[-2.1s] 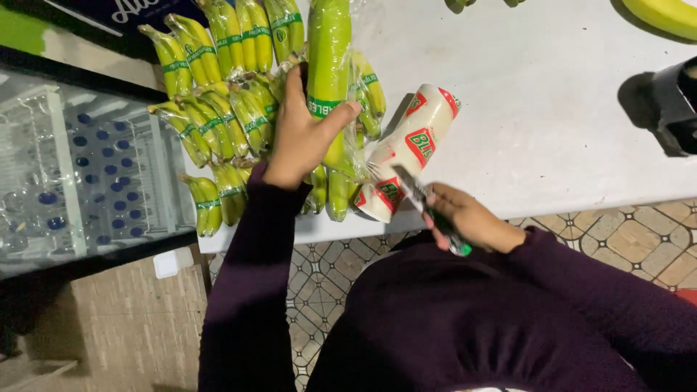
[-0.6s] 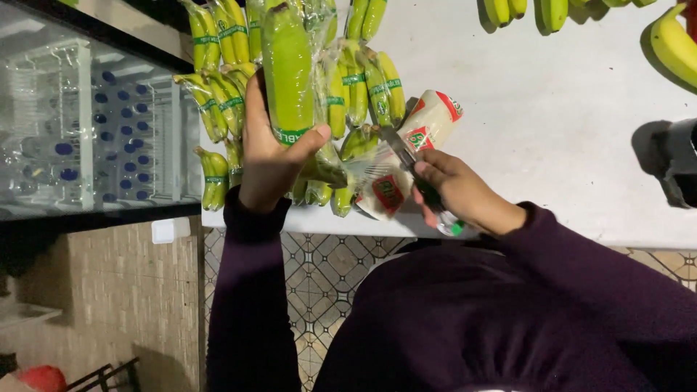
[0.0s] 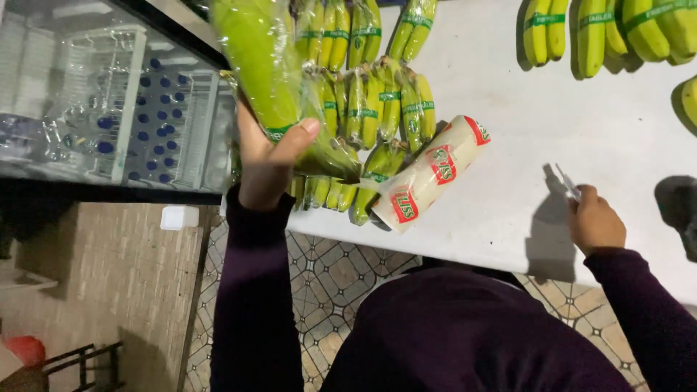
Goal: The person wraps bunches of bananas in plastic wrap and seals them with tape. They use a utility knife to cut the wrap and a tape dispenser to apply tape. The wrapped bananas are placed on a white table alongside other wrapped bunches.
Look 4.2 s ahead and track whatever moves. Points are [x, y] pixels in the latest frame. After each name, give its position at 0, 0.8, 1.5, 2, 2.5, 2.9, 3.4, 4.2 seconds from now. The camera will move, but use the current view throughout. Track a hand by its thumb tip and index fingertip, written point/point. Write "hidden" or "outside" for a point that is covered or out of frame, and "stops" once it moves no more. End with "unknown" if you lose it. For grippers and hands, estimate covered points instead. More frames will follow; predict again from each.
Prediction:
plastic-wrapped banana pair: [277, 107] [238, 51] [491, 124] [515, 124] [550, 139] [567, 129] [555, 144] [534, 140]
utility knife with green tip: [575, 194] [597, 206] stops
plastic wrap roll with red labels: [431, 173] [452, 201] [472, 216] stops
left hand: [317, 122]/[247, 72] [259, 83]/[267, 49] [532, 151]/[490, 97] [534, 155]/[513, 108] [556, 174]/[570, 94] [596, 152]/[566, 96] [547, 149]/[555, 114] [557, 159]/[532, 131]
right hand: [571, 199]/[579, 192] [429, 189]/[426, 166] [508, 145]/[586, 91] [622, 44]/[616, 55] [688, 22]/[660, 43] outside/[682, 73] [635, 118]/[626, 79] [631, 75]/[615, 87]

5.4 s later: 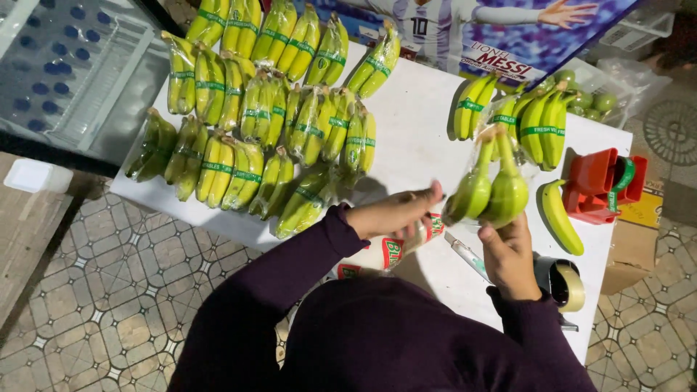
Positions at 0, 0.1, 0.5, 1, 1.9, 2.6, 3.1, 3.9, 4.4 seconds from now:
plastic-wrapped banana pair: [490, 191] [485, 194] [449, 210] [444, 223] [451, 251] [451, 265] [471, 267] [433, 234] [456, 229]
left hand: [431, 189]/[439, 221] [459, 243]/[453, 167] [453, 247]/[448, 220] [446, 258]/[442, 228] [436, 269]/[445, 234] [425, 292]/[432, 266] [437, 294]/[436, 269] [406, 234]/[439, 215] [435, 260]/[436, 236]
right hand: [476, 230]/[492, 191] [473, 233]/[483, 192] [494, 228]/[502, 186] [464, 213]/[468, 209] [493, 212]/[500, 215] [487, 203]/[479, 208] [481, 226]/[471, 229] [484, 212]/[483, 223] [506, 187]/[466, 176]

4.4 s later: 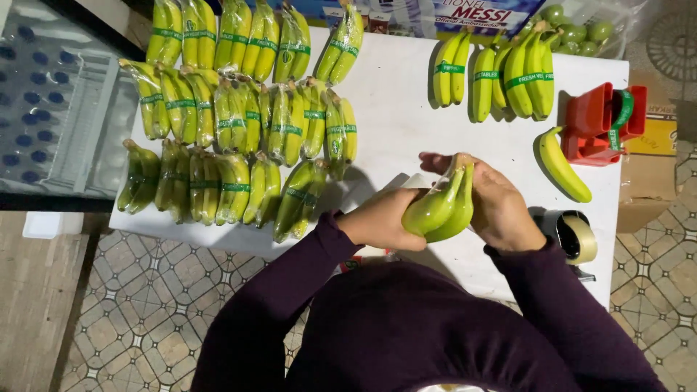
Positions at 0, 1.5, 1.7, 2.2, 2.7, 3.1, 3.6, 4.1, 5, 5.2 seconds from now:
plastic-wrapped banana pair: [441, 209] [437, 199] [442, 192] [443, 197] [429, 202] [429, 205] [440, 194] [454, 175] [446, 166] [452, 171]
black tape dispenser with clear tape: [568, 240] [568, 240] [580, 232] [546, 212] [556, 205] [552, 206] [538, 210] [543, 206] stops
left hand: [426, 244]/[424, 219] [430, 190]/[445, 198] [438, 188]/[441, 186] [443, 191]/[436, 182] [427, 198]/[420, 191] [426, 201]/[423, 191] [434, 191]/[436, 181] [453, 176]/[442, 169] [448, 172]/[426, 150] [449, 178]/[429, 152]
right hand: [483, 157]/[441, 152] [602, 256]/[604, 262] [585, 262]/[578, 268] [553, 235]/[546, 242] [568, 242]/[571, 244] [560, 251]/[566, 264] [554, 250]/[557, 259] [502, 252]/[512, 268] [462, 224]/[482, 228] [443, 233]/[480, 231]

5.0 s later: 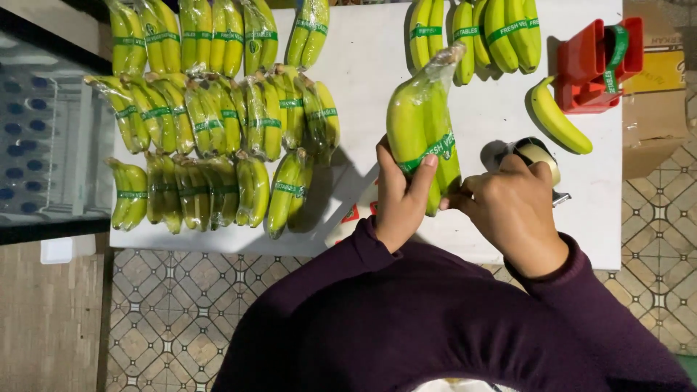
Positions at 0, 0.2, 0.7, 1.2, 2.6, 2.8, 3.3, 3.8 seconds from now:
plastic-wrapped banana pair: [425, 139] [433, 144] [424, 144] [429, 159] [439, 176] [439, 175] [440, 176] [452, 170]
left hand: [425, 147]/[402, 126] [428, 152]/[406, 128] [424, 145]/[407, 128] [420, 160]/[418, 152] [431, 170]/[432, 155] [431, 171]/[432, 154] [434, 172]/[418, 153] [453, 172]/[441, 154]
right hand: [451, 198]/[473, 199] [432, 210]/[472, 202] [451, 193]/[421, 178] [561, 176]/[559, 185] [574, 205]/[576, 215] [580, 204]/[580, 214] [562, 204]/[558, 212] [530, 151]/[536, 170]

